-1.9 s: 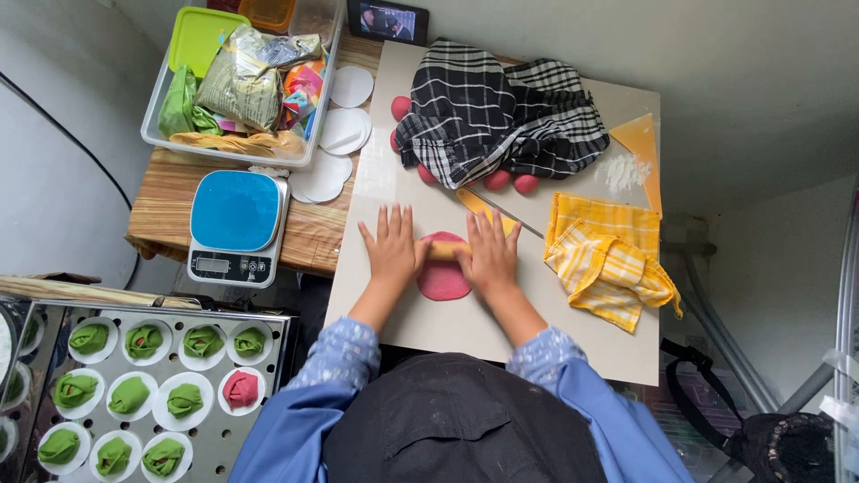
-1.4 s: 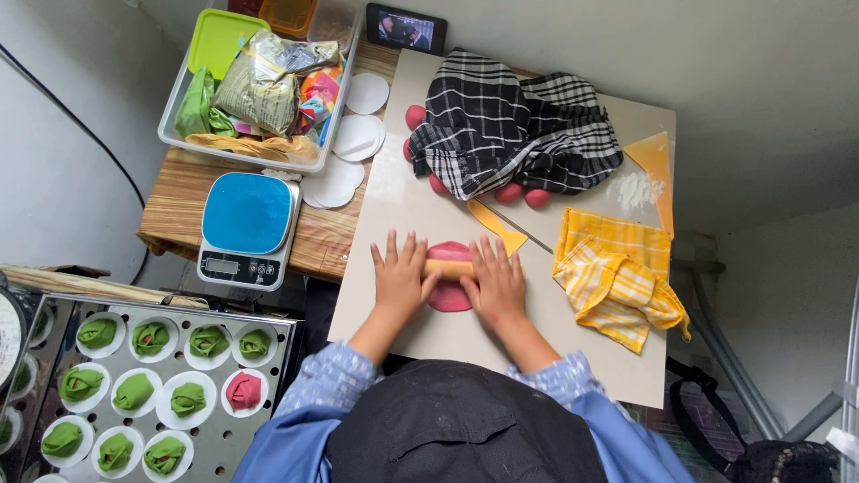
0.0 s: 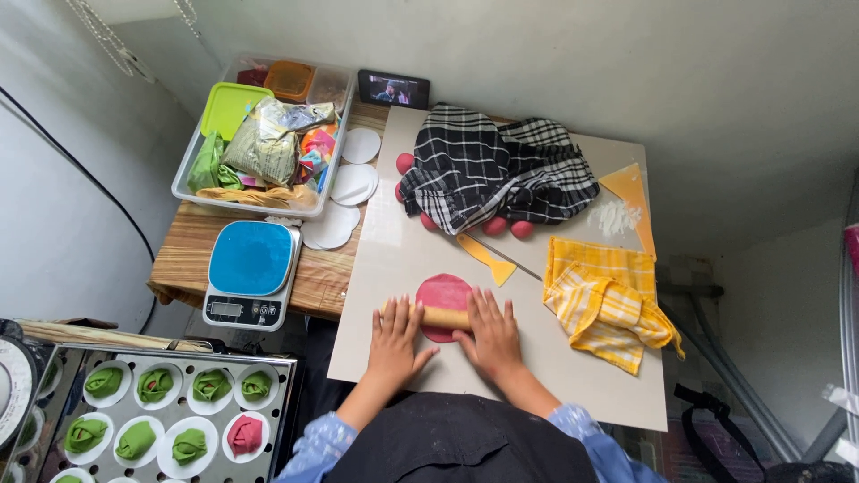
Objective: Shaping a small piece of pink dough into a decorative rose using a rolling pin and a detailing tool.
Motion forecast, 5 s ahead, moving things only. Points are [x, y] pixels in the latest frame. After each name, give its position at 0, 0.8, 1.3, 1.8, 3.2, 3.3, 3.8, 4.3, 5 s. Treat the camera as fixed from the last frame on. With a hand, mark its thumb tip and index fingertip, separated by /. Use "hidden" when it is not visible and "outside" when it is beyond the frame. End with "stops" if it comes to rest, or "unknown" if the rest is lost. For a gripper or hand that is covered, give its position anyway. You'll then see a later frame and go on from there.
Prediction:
wooden rolling pin: [444, 318] [458, 304] [445, 272] [437, 265] [461, 316] [462, 315] [444, 318] [426, 317] [421, 315]
left hand: [439, 350]/[421, 305] [434, 314]/[434, 286] [423, 289]/[412, 272] [413, 288]/[410, 269] [395, 313]/[391, 281] [388, 318]/[380, 288] stops
right hand: [451, 335]/[466, 295] [595, 321]/[593, 312] [571, 329]/[573, 327] [587, 334]/[610, 324] [455, 333]/[432, 292] [453, 327]/[427, 287] [423, 328]/[411, 285] [400, 321]/[390, 282] [385, 320]/[387, 279]

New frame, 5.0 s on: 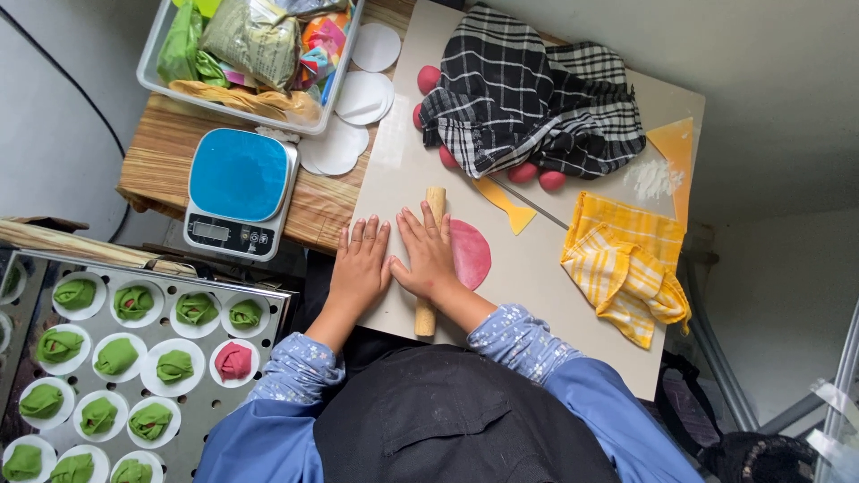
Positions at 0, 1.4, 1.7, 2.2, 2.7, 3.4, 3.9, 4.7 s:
wooden rolling pin: [431, 262] [399, 258] [401, 258] [394, 257] stops
left hand: [392, 258]/[387, 224] [406, 279]/[383, 225] [412, 292]/[390, 229] [405, 286]/[398, 234] stops
right hand: [392, 262]/[397, 217] [482, 316]/[481, 285] [573, 313]/[589, 293] [573, 317]/[588, 304] [602, 313]/[652, 297] [605, 298]/[648, 301] [610, 294]/[626, 300] [612, 308]/[613, 306]

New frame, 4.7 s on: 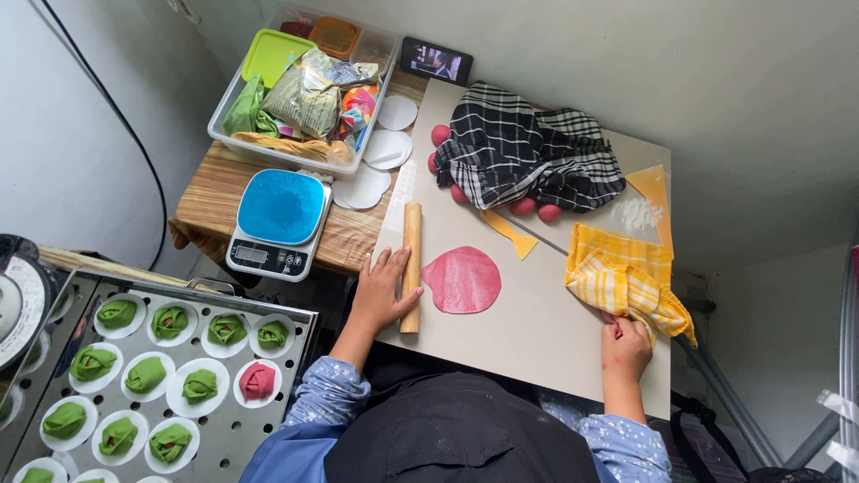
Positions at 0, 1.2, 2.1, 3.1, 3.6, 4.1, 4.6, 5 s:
tiny pink dough bud: hidden hidden hidden [517, 331] [551, 335] hidden hidden hidden
right hand: [614, 324]/[614, 322] [606, 330]/[614, 326] [607, 335]/[609, 326] [521, 324]/[514, 321] [554, 328]/[549, 323] [514, 318]/[531, 289] [504, 311]/[521, 283] [536, 334]/[528, 323]

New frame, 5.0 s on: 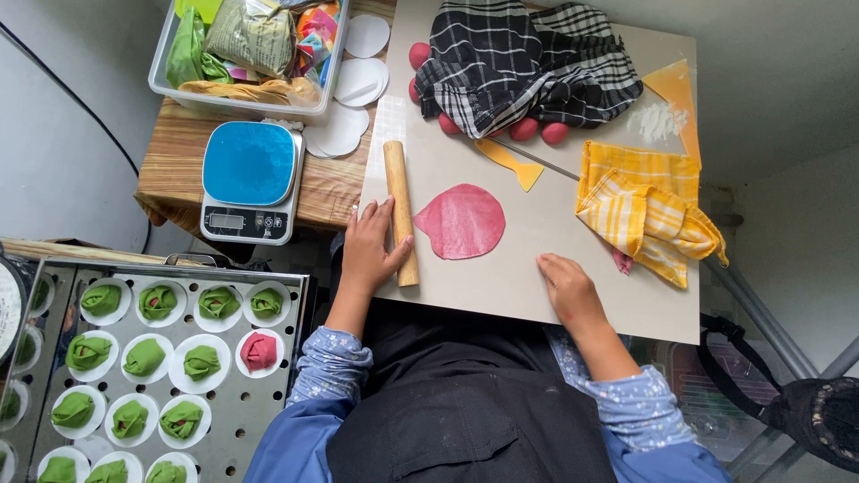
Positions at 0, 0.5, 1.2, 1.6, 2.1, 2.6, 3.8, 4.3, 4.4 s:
wooden rolling pin: [401, 213] [400, 213] [401, 212] [417, 183] [411, 187] stops
small yellow plastic scraper: [513, 164] [513, 164] [513, 164] [513, 164] [513, 164] [500, 157] [490, 214] [479, 219] [481, 221]
left hand: [412, 240]/[394, 199] [409, 241]/[391, 201] [427, 283]/[406, 233] [421, 244]/[419, 210] [581, 337]/[600, 305] [461, 232]/[469, 206] [455, 234]/[463, 221] stops
right hand: [546, 273]/[536, 262] [454, 224]/[453, 215] [459, 226]/[456, 220] [461, 225]/[451, 212] [457, 219]/[456, 204] [497, 185]/[499, 171] [479, 216]/[488, 213] [475, 225]/[478, 222] [473, 224]/[476, 222]

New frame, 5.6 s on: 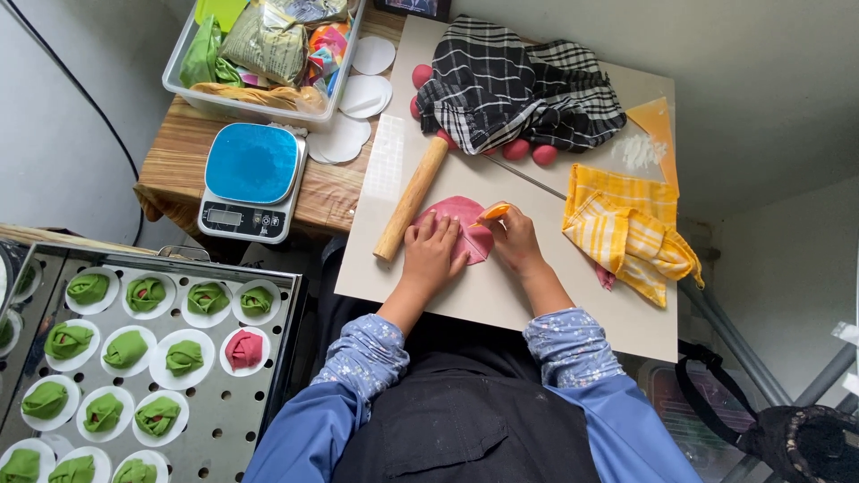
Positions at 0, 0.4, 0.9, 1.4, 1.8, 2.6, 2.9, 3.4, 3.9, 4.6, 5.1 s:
wooden rolling pin: [412, 199] [412, 199] [412, 199] [412, 199] [412, 199] [412, 199] [412, 199] [402, 183] [403, 182] [381, 172] [380, 164]
small yellow plastic scraper: [490, 215] [489, 215] [500, 214] [503, 199] [476, 200] [469, 177] [471, 165] [450, 198] [438, 201] [441, 217] [439, 228]
left hand: [465, 254]/[457, 220] [466, 253]/[458, 218] [464, 253]/[456, 219] [465, 253]/[450, 215] [465, 253]/[451, 216] [464, 252]/[451, 212] [430, 259]/[422, 224] [398, 226]/[402, 206] [405, 227]/[408, 211] [391, 228]/[386, 198] [383, 223]/[373, 197]
right hand: [483, 218]/[483, 219] [480, 219]/[479, 222] [494, 215]/[491, 221] [494, 192]/[500, 187] [466, 197]/[473, 192] [460, 178]/[466, 174] [459, 168]/[466, 160] [444, 198]/[440, 195] [433, 201]/[432, 200] [438, 226]/[436, 223] [438, 229]/[439, 229]

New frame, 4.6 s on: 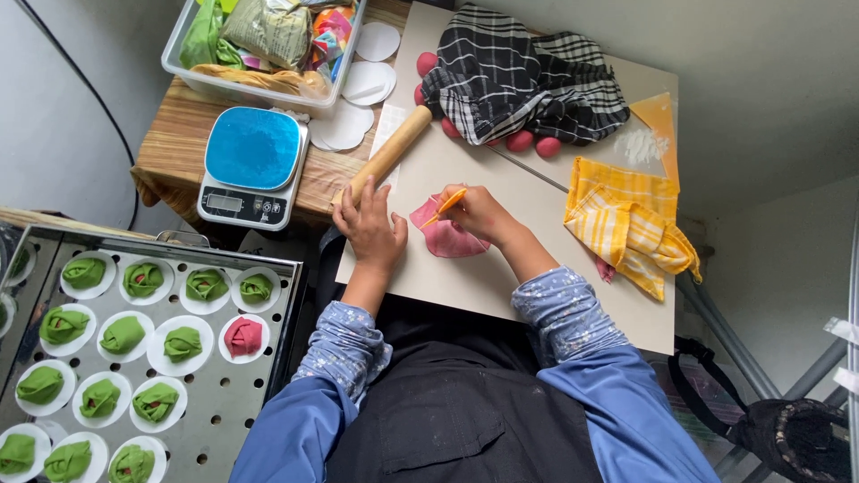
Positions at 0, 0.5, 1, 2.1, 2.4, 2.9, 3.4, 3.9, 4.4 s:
small yellow plastic scraper: [446, 207] [444, 218] [411, 245] [533, 213] [536, 226] stops
left hand: [393, 218]/[388, 187] [384, 213]/[375, 185] [381, 214]/[374, 186] [386, 214]/[378, 190] [405, 219]/[408, 200] [488, 223]/[497, 223] [473, 212]/[481, 209] [454, 208]/[463, 204] [449, 213]/[454, 211]
right hand: [440, 217]/[439, 213] [440, 219]/[441, 219] [403, 254]/[405, 249] [493, 223]/[499, 224] [488, 218]/[494, 219] [495, 220]/[502, 222] [486, 230]/[490, 232] [475, 221]/[480, 220] [472, 223]/[472, 217]

